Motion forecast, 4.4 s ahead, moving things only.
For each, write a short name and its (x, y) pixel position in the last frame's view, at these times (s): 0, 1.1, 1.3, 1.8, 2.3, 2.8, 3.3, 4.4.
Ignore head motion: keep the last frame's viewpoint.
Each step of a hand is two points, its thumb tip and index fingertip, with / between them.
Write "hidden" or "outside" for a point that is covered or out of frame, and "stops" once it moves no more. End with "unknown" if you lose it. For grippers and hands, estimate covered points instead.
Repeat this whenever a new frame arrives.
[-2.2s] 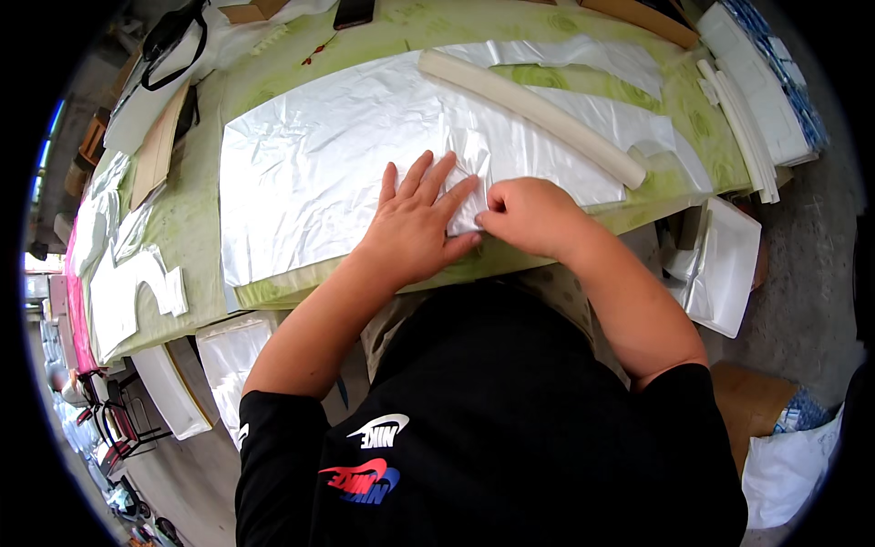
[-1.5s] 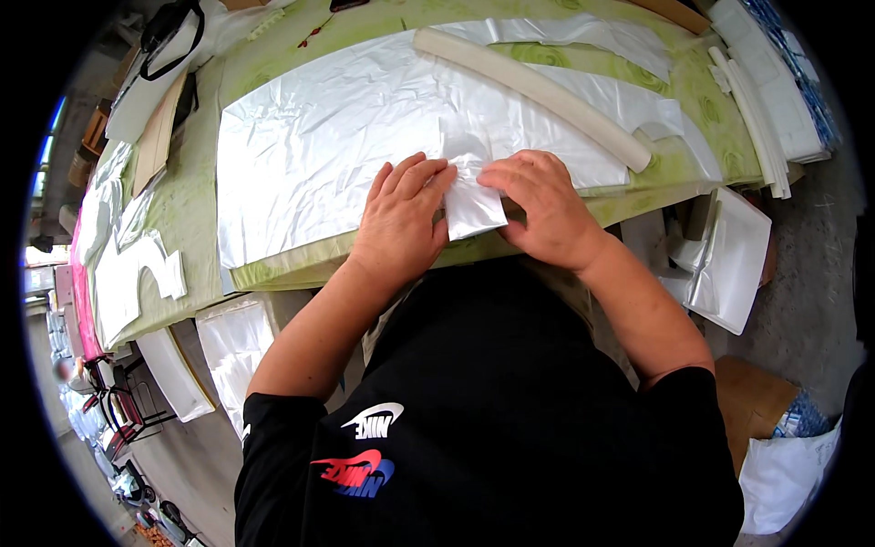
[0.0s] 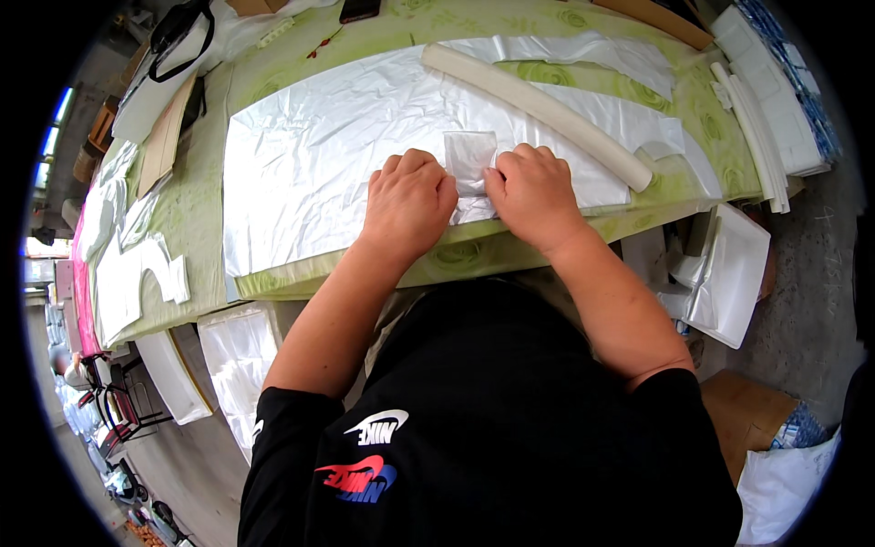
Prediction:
long off-white tube: (543, 107) (543, 107) (543, 107) (543, 107) (543, 107) (543, 107) (532, 111) (532, 157)
thin white plastic bag: (470, 175) (438, 225) (437, 276) (349, 283) (188, 273) (185, 264) (174, 277) (174, 277)
thin white plastic bag: (396, 130) (396, 130) (396, 130) (396, 130) (396, 130) (396, 130) (396, 130) (442, 155)
left hand: (447, 181)/(439, 183) (435, 247)/(445, 242) (442, 246)/(456, 242) (329, 254)/(340, 247) (174, 259)/(175, 259) (194, 261)/(175, 253) (210, 231)/(193, 209) (584, 177)/(575, 168)
right hand: (491, 174)/(504, 180) (469, 228)/(461, 191) (461, 255)/(448, 225) (456, 236)/(451, 223) (457, 241)/(454, 231) (456, 247)/(452, 238) (603, 186)/(599, 144) (587, 249)/(593, 225)

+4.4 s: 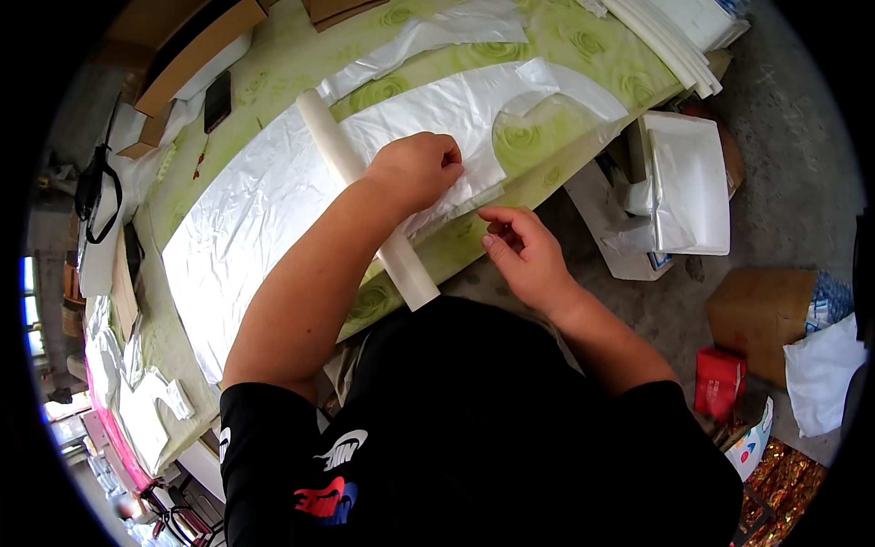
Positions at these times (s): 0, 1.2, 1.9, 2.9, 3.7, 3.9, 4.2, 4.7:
long off-white tube: (364, 194) (364, 194) (344, 200) (274, 250) (263, 256) (267, 258) (240, 281) (219, 307)
thin white plastic bag: (342, 205) (338, 189) (325, 190) (313, 211) (320, 204) (320, 199) (295, 218) (269, 221)
left hand: (458, 171)/(449, 165) (268, 137)/(258, 118) (354, 221)/(329, 175) (330, 253)/(314, 213) (313, 257)/(300, 227) (317, 263)/(297, 229) (255, 280)/(233, 270) (249, 273)/(257, 251)
right hand: (484, 244)/(482, 216) (507, 94)/(504, 63) (505, 95)/(496, 72) (312, 175)/(301, 148) (361, 160)/(344, 115) (345, 156)/(340, 108) (296, 303)/(271, 285) (278, 331)/(269, 329)

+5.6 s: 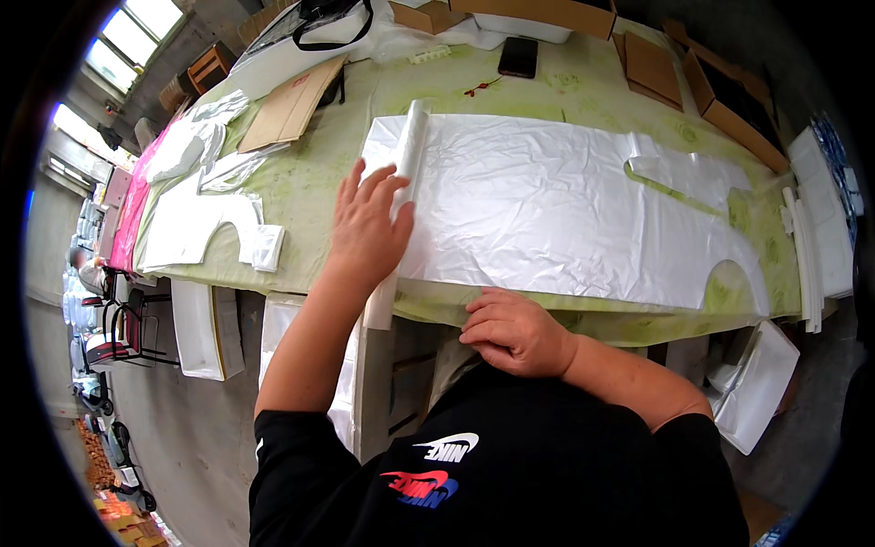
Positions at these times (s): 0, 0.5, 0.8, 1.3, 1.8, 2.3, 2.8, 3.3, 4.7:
long off-white tube: (398, 208) (348, 205) (386, 203) (537, 240) (571, 262) (577, 273) (619, 352) (649, 349) (645, 192)
thin white plastic bag: (405, 185) (353, 180) (384, 176) (537, 207) (566, 232) (572, 245) (566, 241) (563, 250) (565, 235)
left hand: (410, 212)/(408, 181) (364, 210)/(336, 165) (406, 196)/(377, 154) (551, 227)/(534, 171) (528, 145)/(521, 133) (529, 156)/(522, 154) (527, 169)/(519, 167) (560, 239)/(574, 190) (553, 262)/(543, 198)
right hand: (481, 348)/(470, 342) (494, 347)/(485, 342) (495, 335)/(483, 302) (546, 330)/(563, 260) (599, 362)/(608, 292) (607, 367)/(621, 292) (648, 474)/(656, 434) (663, 434)/(678, 397) (584, 244)/(583, 248)

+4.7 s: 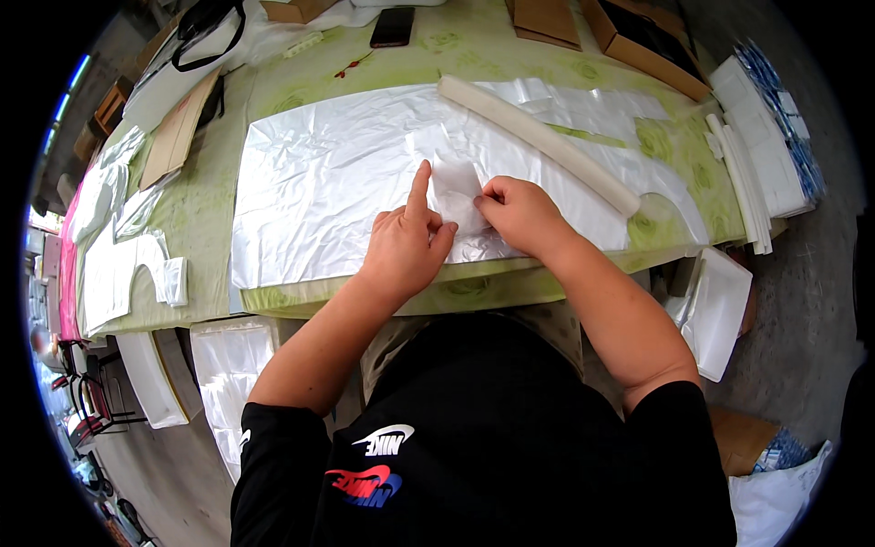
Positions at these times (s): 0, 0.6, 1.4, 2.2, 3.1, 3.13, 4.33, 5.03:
long off-white tube: (544, 138) (544, 138) (544, 138) (544, 138) (544, 138) (544, 138) (544, 138) (524, 178)
thin white plastic bag: (455, 198) (451, 207) (479, 236) (481, 225) (368, 317) (304, 307) (171, 274) (180, 278)
left hand: (446, 230)/(422, 165) (477, 254)/(451, 188) (448, 249)/(453, 216) (473, 269)/(484, 219) (336, 281)/(348, 283) (297, 278)/(308, 278) (186, 256)/(172, 249) (319, 205)/(307, 154)
right hand: (478, 203)/(481, 207) (478, 214)/(482, 196) (493, 251)/(501, 249) (494, 227)/(493, 195) (462, 281)/(461, 273) (464, 282)/(462, 275) (456, 296)/(448, 291) (538, 274)/(559, 219)

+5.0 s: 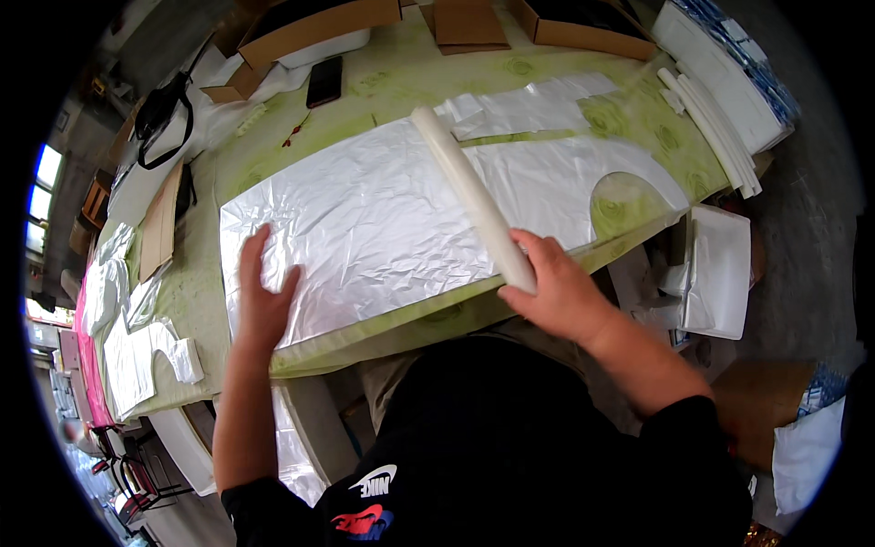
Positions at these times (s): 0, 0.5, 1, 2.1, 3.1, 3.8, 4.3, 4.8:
long off-white tube: (474, 197) (456, 224) (456, 224) (456, 224) (456, 224) (456, 224) (430, 237) (443, 230)
thin white plastic bag: (417, 219) (412, 220) (399, 222) (414, 219) (428, 206) (382, 232) (385, 221) (404, 219)
left hand: (291, 275)/(266, 233) (559, 233)/(547, 209) (540, 208)/(531, 205) (541, 204)/(538, 206) (564, 157)/(532, 140) (292, 220)/(284, 204) (416, 237)/(401, 190) (427, 259)/(414, 205)
right hand: (507, 289)/(515, 230) (533, 305)/(537, 274) (565, 276)/(569, 253) (563, 223)/(575, 199) (561, 182)/(547, 139) (591, 157)/(606, 128) (585, 174)/(584, 152) (486, 312)/(474, 294)

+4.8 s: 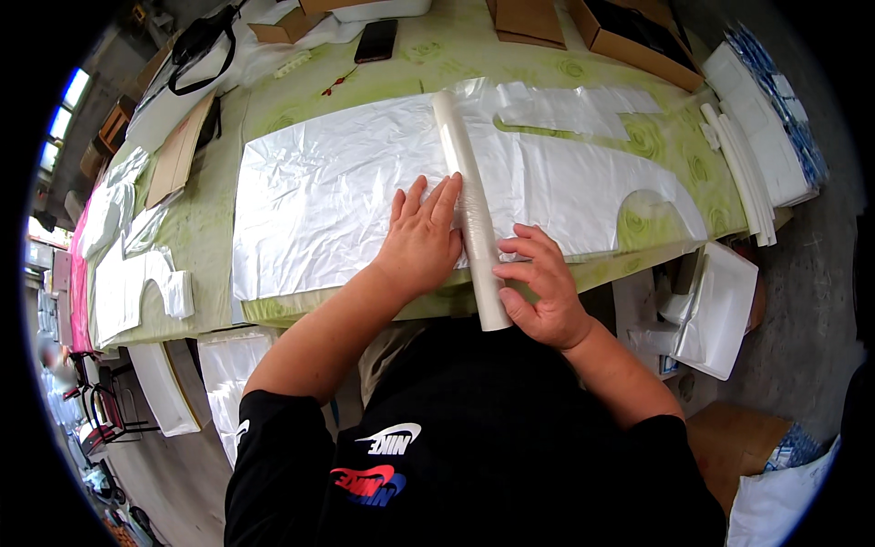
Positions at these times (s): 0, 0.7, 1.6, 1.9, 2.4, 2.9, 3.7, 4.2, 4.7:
long off-white tube: (473, 208) (478, 206) (404, 217) (408, 216) (393, 217) (337, 224) (248, 228) (263, 225) (426, 209)
thin white plastic bag: (431, 191) (436, 186) (383, 185) (371, 185) (353, 184) (313, 193) (239, 203) (253, 197) (419, 185)
left hand: (451, 233)/(451, 176) (447, 212)/(452, 158) (409, 243)/(408, 194) (385, 245)/(384, 216) (364, 199)/(387, 185) (324, 217)/(346, 203) (264, 223)/(235, 188) (261, 203)/(246, 168) (394, 147)/(377, 124)
right hand: (502, 296)/(496, 275) (482, 299)/(472, 282) (450, 163)/(461, 125) (360, 238)/(345, 197) (346, 254)/(334, 240) (307, 305)/(302, 296) (381, 334)/(371, 329) (387, 318)/(372, 294) (434, 297)/(444, 227)

